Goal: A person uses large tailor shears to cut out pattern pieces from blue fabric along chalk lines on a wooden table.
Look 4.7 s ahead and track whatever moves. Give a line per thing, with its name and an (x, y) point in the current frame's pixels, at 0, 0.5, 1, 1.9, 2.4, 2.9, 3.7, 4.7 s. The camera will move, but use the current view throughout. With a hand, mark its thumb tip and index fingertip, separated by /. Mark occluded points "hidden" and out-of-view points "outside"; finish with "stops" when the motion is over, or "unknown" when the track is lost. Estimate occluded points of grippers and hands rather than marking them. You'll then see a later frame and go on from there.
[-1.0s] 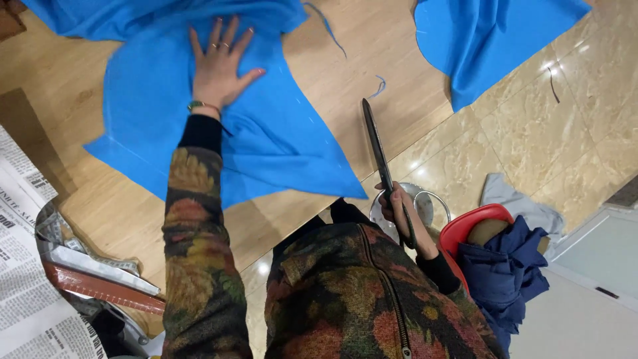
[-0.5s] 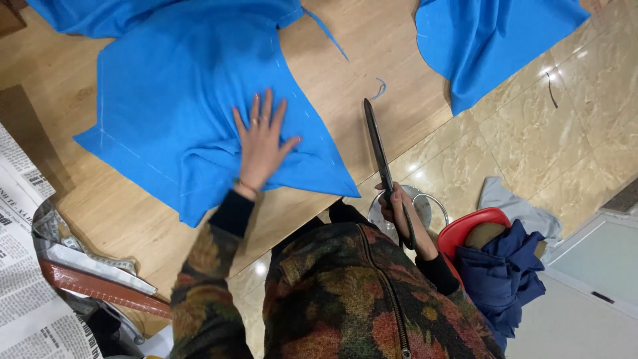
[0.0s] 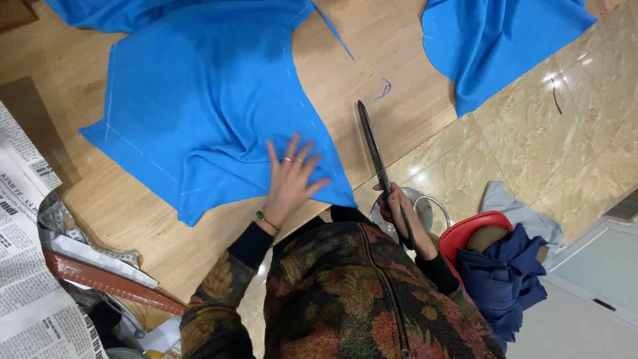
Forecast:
large black tailor shears: (384, 179) (380, 181) (359, 171) (405, 25) (448, 29) (453, 4) (440, 15) (440, 15)
chalk-marked blue fabric pattern piece: (211, 112) (218, 119) (228, 132) (254, 116) (251, 112) (215, 162) (201, 160) (263, 151)
left hand: (335, 181)/(322, 157) (347, 217)/(346, 217) (246, 160)/(242, 152) (234, 123)/(212, 105) (321, 161)/(311, 145) (220, 224)/(216, 240) (215, 217)/(191, 207) (159, 207)/(148, 204)
right hand: (395, 191)/(374, 191) (393, 191)/(371, 193) (353, 188)/(361, 179) (406, 50)/(410, 40) (440, 52)/(455, 37) (443, 26)/outside (278, 104)/(275, 81) (342, 65)/(343, 57)

